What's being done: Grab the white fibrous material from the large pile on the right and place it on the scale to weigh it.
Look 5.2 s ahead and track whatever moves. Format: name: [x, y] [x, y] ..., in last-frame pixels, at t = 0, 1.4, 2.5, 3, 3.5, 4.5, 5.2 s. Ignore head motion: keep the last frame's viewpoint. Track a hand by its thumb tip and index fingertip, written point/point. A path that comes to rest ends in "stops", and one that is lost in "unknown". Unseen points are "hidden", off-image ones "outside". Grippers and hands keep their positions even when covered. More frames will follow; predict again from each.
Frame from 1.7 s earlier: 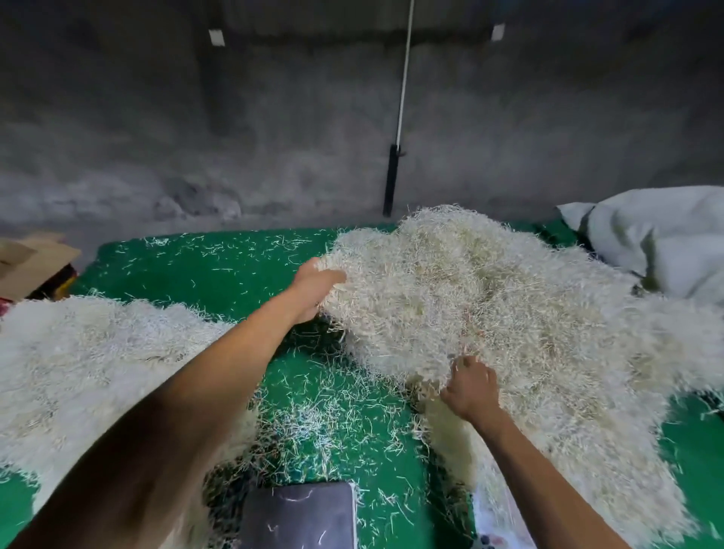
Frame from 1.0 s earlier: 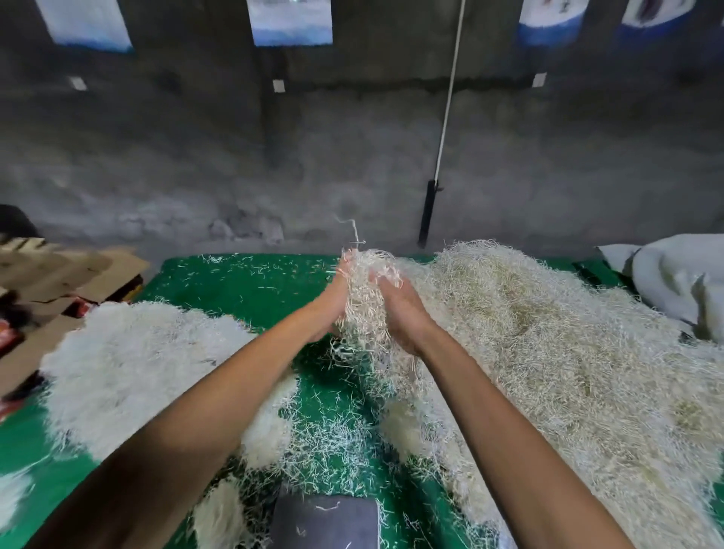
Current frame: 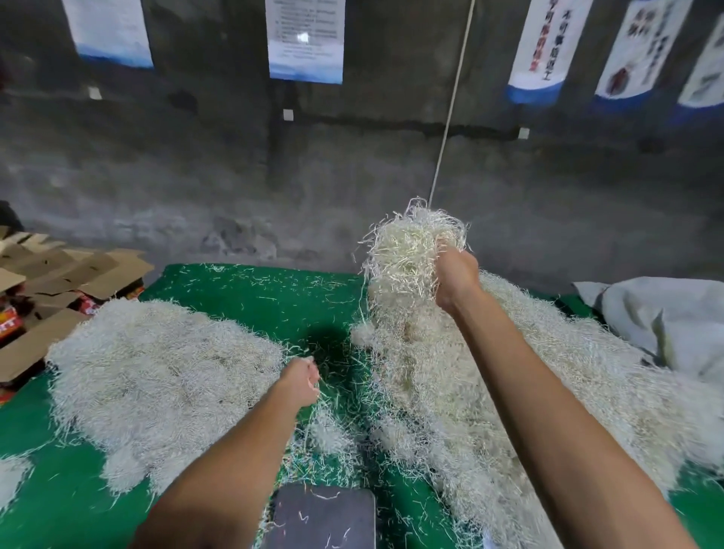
clump of white fibers: [409, 251] [325, 543] [325, 543] [334, 545] [330, 538] [317, 538] [313, 534]
left hand: [313, 366]/[315, 365] [276, 512]/[270, 517] outside [345, 538]/[329, 499] [334, 522]/[329, 508] [300, 533]/[286, 513] outside
right hand: [439, 256]/[446, 256] [408, 506]/[392, 500] outside [339, 509]/[363, 488] [419, 355]/[434, 364] outside outside

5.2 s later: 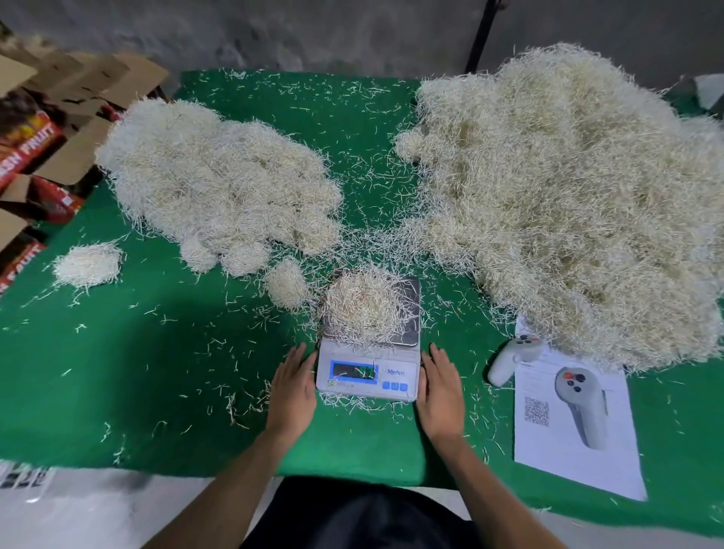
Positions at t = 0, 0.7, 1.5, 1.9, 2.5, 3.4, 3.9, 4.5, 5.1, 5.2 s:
small tuft of white fibers: hidden hidden [385, 235] [402, 224] [392, 179] [387, 183] hidden hidden hidden hidden
left hand: [308, 378]/[312, 351] [305, 363]/[311, 353] [339, 228]/[348, 249] [409, 242]/[402, 216] [377, 180]/[378, 184] [370, 189]/[358, 170] [321, 319]/[317, 286] [310, 383]/[319, 369] stops
right hand: [423, 371]/[424, 352] [432, 369]/[430, 359] [442, 294]/[421, 268] [407, 236]/[405, 226] [440, 246]/[440, 246] [406, 198]/[420, 217] [441, 331]/[455, 305] [435, 385]/[446, 363] [431, 386]/[435, 370] [422, 395]/[430, 370]

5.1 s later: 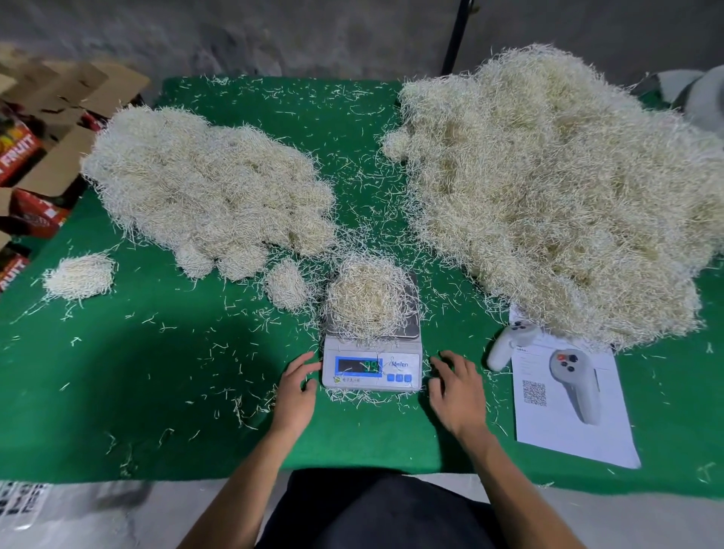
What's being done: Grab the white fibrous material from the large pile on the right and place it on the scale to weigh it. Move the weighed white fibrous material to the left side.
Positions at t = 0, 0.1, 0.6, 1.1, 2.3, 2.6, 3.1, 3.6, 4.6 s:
clump of white fibers: [369, 294] [369, 294] [369, 294] [369, 294] [369, 294] [369, 294] [369, 294] [357, 296] [264, 207]
left hand: [312, 383]/[325, 366] [311, 382]/[324, 367] [312, 382]/[325, 369] [312, 382]/[324, 371] [314, 382]/[324, 371] [346, 401]/[324, 370] [331, 392]/[325, 372] [339, 282]/[337, 278] [274, 221]/[283, 207]
right hand: [434, 376]/[436, 360] [425, 384]/[431, 360] [440, 321]/[443, 328] [399, 261]/[393, 253] [388, 405]/[426, 383] [403, 394]/[423, 396] [422, 397]/[427, 402] [353, 266]/[369, 257] [232, 188]/[243, 173]

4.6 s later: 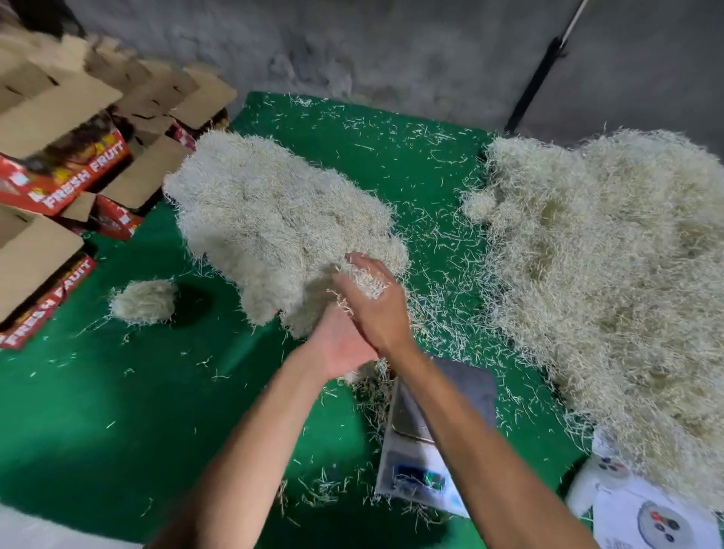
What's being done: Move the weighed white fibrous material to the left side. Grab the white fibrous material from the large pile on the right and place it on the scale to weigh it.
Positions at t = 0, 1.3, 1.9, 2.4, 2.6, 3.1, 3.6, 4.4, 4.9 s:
clump of white fibers: [356, 289] [307, 216] hidden hidden hidden hidden hidden hidden hidden
clump of white fibers: hidden hidden [531, 303] [523, 276] [541, 266] [564, 279] [587, 283] [526, 265] [472, 297]
left hand: [362, 304]/[376, 291] [330, 236]/[342, 240] [524, 298]/[530, 296] [528, 259]/[521, 267] [572, 253]/[517, 246] [595, 278]/[555, 249] [656, 245]/[572, 223] [529, 235]/[505, 257] [486, 270]/[482, 285]
right hand: [336, 276]/[347, 256] [340, 230]/[338, 216] [525, 320]/[544, 295] [543, 301]/[550, 294] [516, 338]/[543, 309] [593, 295]/[618, 270] [621, 284]/[620, 260] [541, 243]/[571, 239] [483, 325]/[496, 284]

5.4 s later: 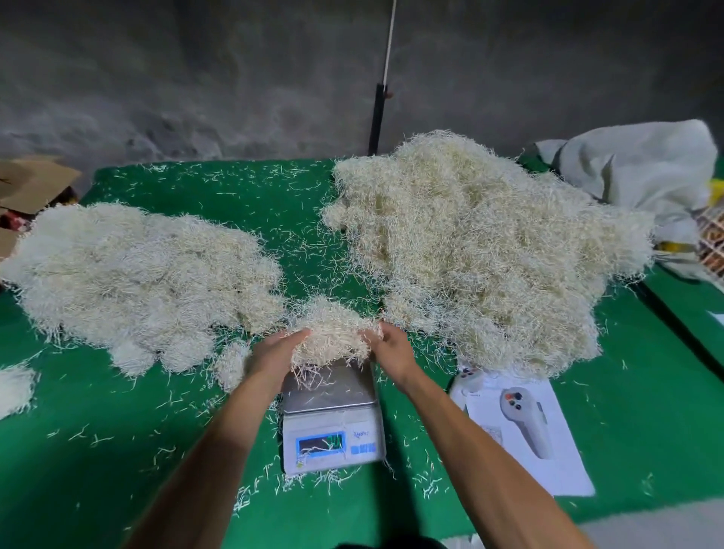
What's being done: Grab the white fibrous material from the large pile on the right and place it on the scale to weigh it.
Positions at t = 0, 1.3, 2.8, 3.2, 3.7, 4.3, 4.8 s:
clump of white fibers: [330, 334] [329, 356] [316, 295] [315, 294] [307, 286] [307, 287] [318, 309]
left hand: [312, 326]/[288, 333] [268, 443]/[273, 438] [294, 276]/[304, 287] [305, 259]/[306, 273] [309, 261]/[308, 267] [312, 259]/[306, 258] [332, 317]/[298, 278]
right hand: [362, 333]/[373, 328] [394, 442]/[395, 416] [377, 256]/[372, 255] [316, 291]/[339, 294] [321, 288]/[322, 275] [328, 288]/[321, 283] [367, 259]/[355, 260]

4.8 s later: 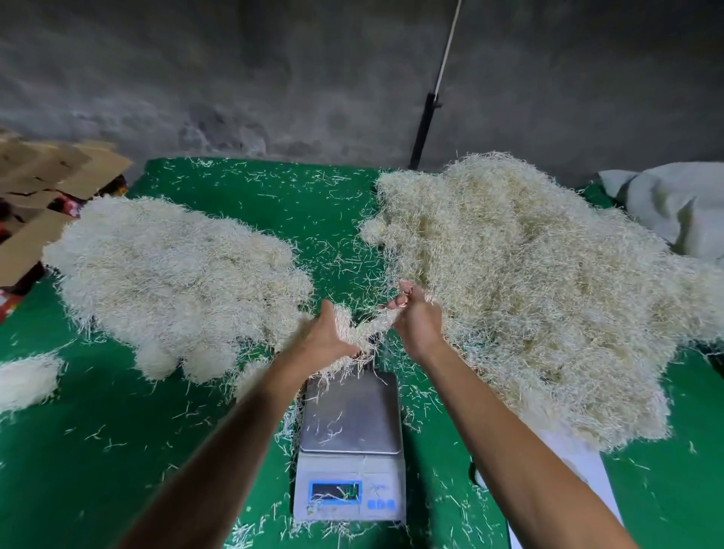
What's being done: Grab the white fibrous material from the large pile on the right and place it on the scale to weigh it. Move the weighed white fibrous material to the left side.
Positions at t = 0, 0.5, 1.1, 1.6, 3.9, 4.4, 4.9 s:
clump of white fibers: [348, 337] [298, 325] [325, 341] [354, 377] [253, 313] [254, 311] [274, 308]
left hand: [363, 351]/[332, 302] [307, 311]/[284, 306] [342, 331]/[302, 313] [332, 378]/[324, 365] [252, 308]/[261, 296] [226, 282]/[259, 284] [233, 291]/[257, 289]
right hand: [409, 293]/[395, 293] [336, 315]/[334, 352] [419, 308]/[424, 291] [370, 383]/[377, 378] [261, 298]/[250, 289] [262, 286]/[262, 312] [314, 278]/[304, 295]

